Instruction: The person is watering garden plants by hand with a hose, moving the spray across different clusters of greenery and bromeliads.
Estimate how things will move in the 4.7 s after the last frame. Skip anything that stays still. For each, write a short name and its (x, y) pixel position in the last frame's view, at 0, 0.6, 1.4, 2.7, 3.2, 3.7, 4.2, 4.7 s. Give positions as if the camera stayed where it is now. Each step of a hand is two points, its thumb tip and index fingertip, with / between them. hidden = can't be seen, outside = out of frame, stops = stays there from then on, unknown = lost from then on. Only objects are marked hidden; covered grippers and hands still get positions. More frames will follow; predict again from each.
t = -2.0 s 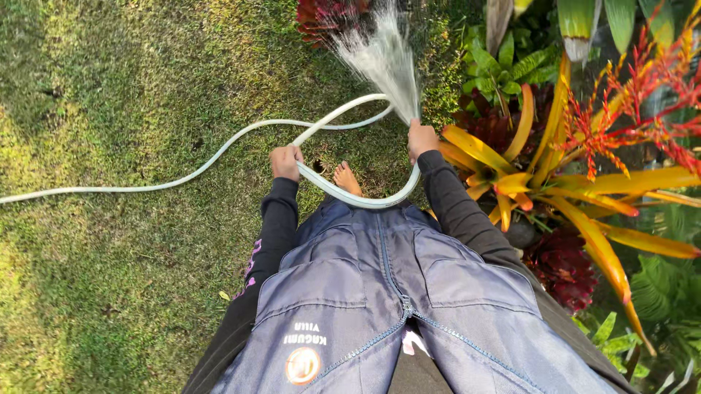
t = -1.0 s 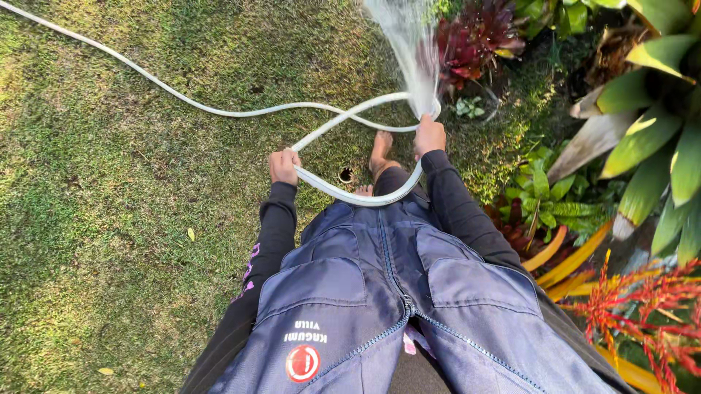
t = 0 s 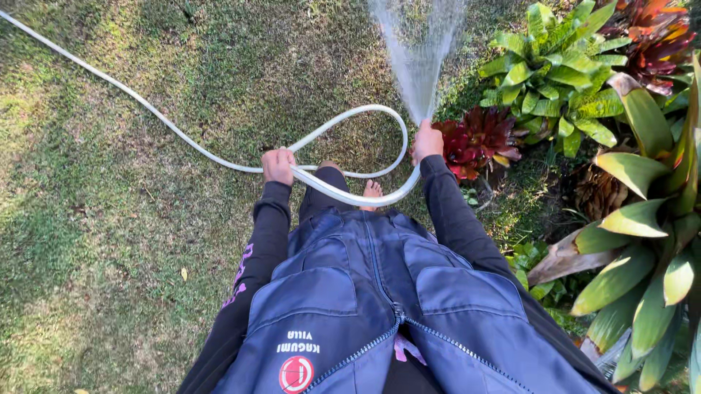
white garden hose: (361, 201) (329, 130) (313, 72) outside outside outside outside outside
left hand: (285, 150)/(292, 164) (260, 62)/(268, 83) outside/(257, 4) outside outside outside outside outside
right hand: (427, 120)/(416, 140) (410, 62)/(402, 79) (421, 25)/(403, 47) outside outside outside outside outside

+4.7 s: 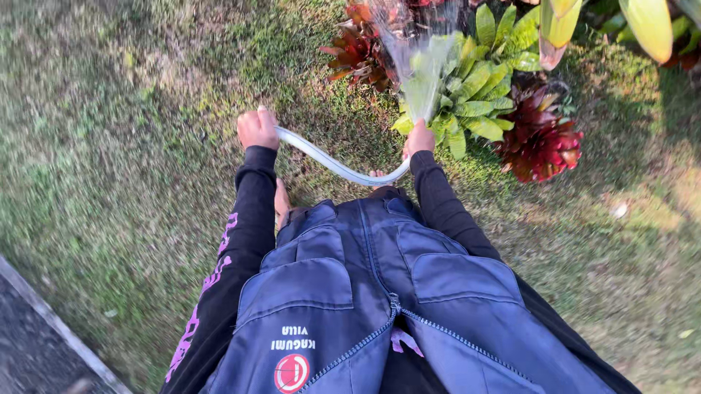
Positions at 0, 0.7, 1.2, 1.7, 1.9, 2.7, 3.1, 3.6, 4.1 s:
white garden hose: (348, 174) (277, 182) (287, 167) (257, 117) (230, 90) (226, 40) (256, 32) (258, 27) (247, 5)
left hand: (262, 107)/(275, 123) (224, 100)/(230, 114) (221, 66)/(228, 85) outside/(206, 20) outside outside outside outside outside
right hand: (423, 117)/(412, 135) (355, 161)/(352, 167) (371, 135)/(356, 151) (339, 99)/(331, 112) (323, 89)/(305, 101) (321, 17)/(306, 36) outside/(336, 9) outside outside

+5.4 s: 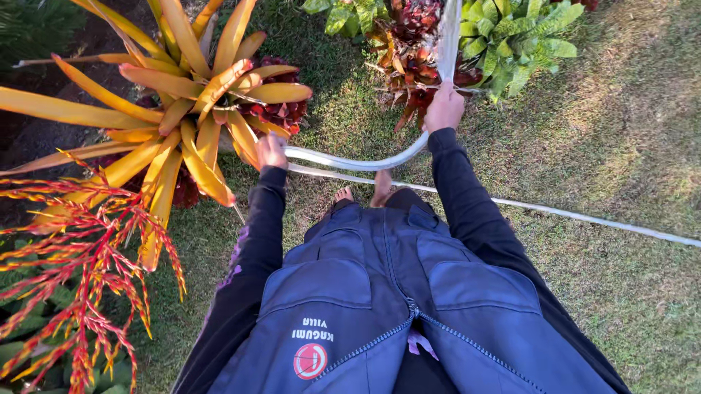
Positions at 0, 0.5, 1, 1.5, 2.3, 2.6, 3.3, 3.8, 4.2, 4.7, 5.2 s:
white garden hose: (364, 166) (382, 164) (390, 155) (389, 161) (390, 166) (389, 167) (389, 166) (389, 166) (391, 163) stops
left hand: (271, 130)/(284, 144) (296, 143)/(303, 155) (301, 134)/(309, 147) (298, 146)/(308, 158) (305, 147)/(313, 158) stops
right hand: (450, 79)/(433, 99) (469, 66)/(451, 87) (477, 50)/(459, 71) (469, 54)/(453, 78) (472, 59)/(455, 81) (471, 61)/(455, 82) (467, 57)/(452, 78) (467, 56)/(450, 78) (473, 52)/(456, 73) (474, 49)/(455, 69) (474, 49)/(456, 67)

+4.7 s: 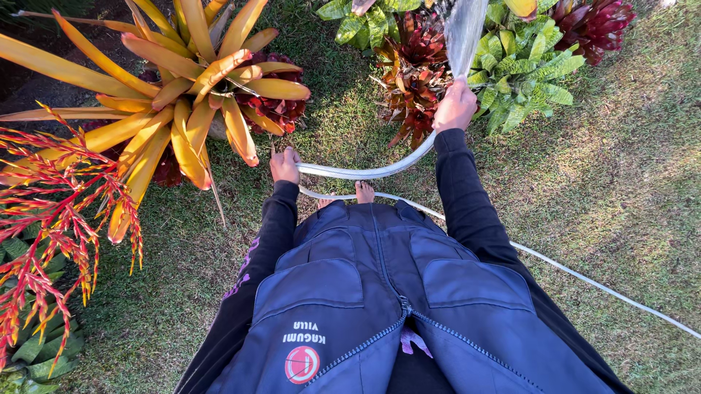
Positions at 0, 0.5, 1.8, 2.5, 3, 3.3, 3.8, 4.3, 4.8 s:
white garden hose: (372, 174) (373, 172) (375, 169) (377, 164) (375, 165) (375, 164) (375, 166) (374, 170) (360, 193)
right hand: (466, 77)/(446, 94) (466, 77)/(447, 92) (471, 71)/(452, 89) (475, 60)/(456, 79) (472, 63)/(453, 82) (471, 63)/(452, 84) (472, 65)/(454, 86) (467, 72)/(448, 90) (426, 111)/(417, 129)

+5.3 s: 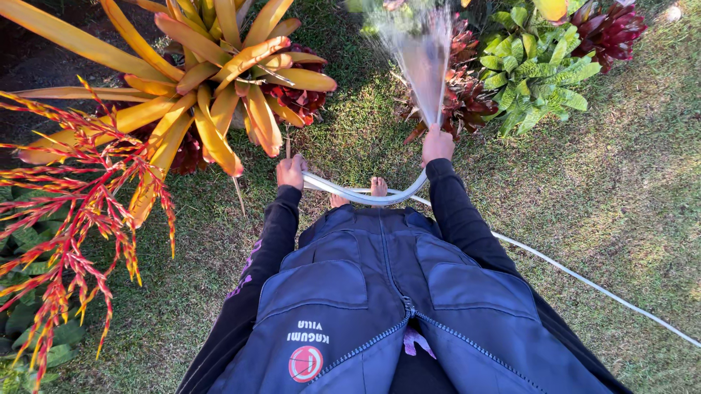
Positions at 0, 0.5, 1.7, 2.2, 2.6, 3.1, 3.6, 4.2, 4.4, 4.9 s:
white garden hose: (370, 200) (368, 204) (399, 216) (395, 211) stops
left hand: (298, 155)/(303, 170) (298, 157)/(304, 173) (326, 175)/(330, 190) (319, 178)/(327, 192) (320, 174)/(325, 189) stops
right hand: (436, 124)/(428, 141) (438, 127)/(427, 144) (457, 133)/(445, 150) (456, 125)/(445, 140) (456, 123)/(444, 141) (456, 121)/(443, 139) (457, 121)/(444, 139) (452, 134)/(443, 152) stops

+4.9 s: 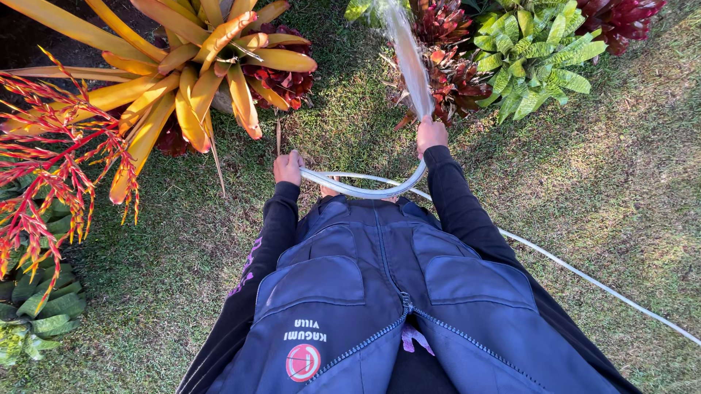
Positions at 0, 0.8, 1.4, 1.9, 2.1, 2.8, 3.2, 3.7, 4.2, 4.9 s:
white garden hose: (368, 194) (377, 197) (386, 207) (398, 219) (399, 225) (366, 232) (353, 234) (348, 236) (353, 230) (361, 224)
left hand: (295, 150)/(302, 166) (309, 146)/(313, 163) (330, 146)/(331, 162) (343, 154)/(343, 170) (333, 171)/(336, 185) (285, 223)/(299, 232) (271, 231)/(288, 238) (266, 233)/(285, 242) (269, 235)/(288, 242) (277, 232)/(296, 239)
right hand: (429, 116)/(423, 133) (449, 131)/(442, 150) (460, 153)/(447, 172) (462, 169)/(451, 189) (442, 157)/(440, 179) (379, 140)/(386, 157) (371, 144)/(375, 160) (374, 170)/(372, 156) (365, 152)/(368, 156) (371, 145)/(373, 146)

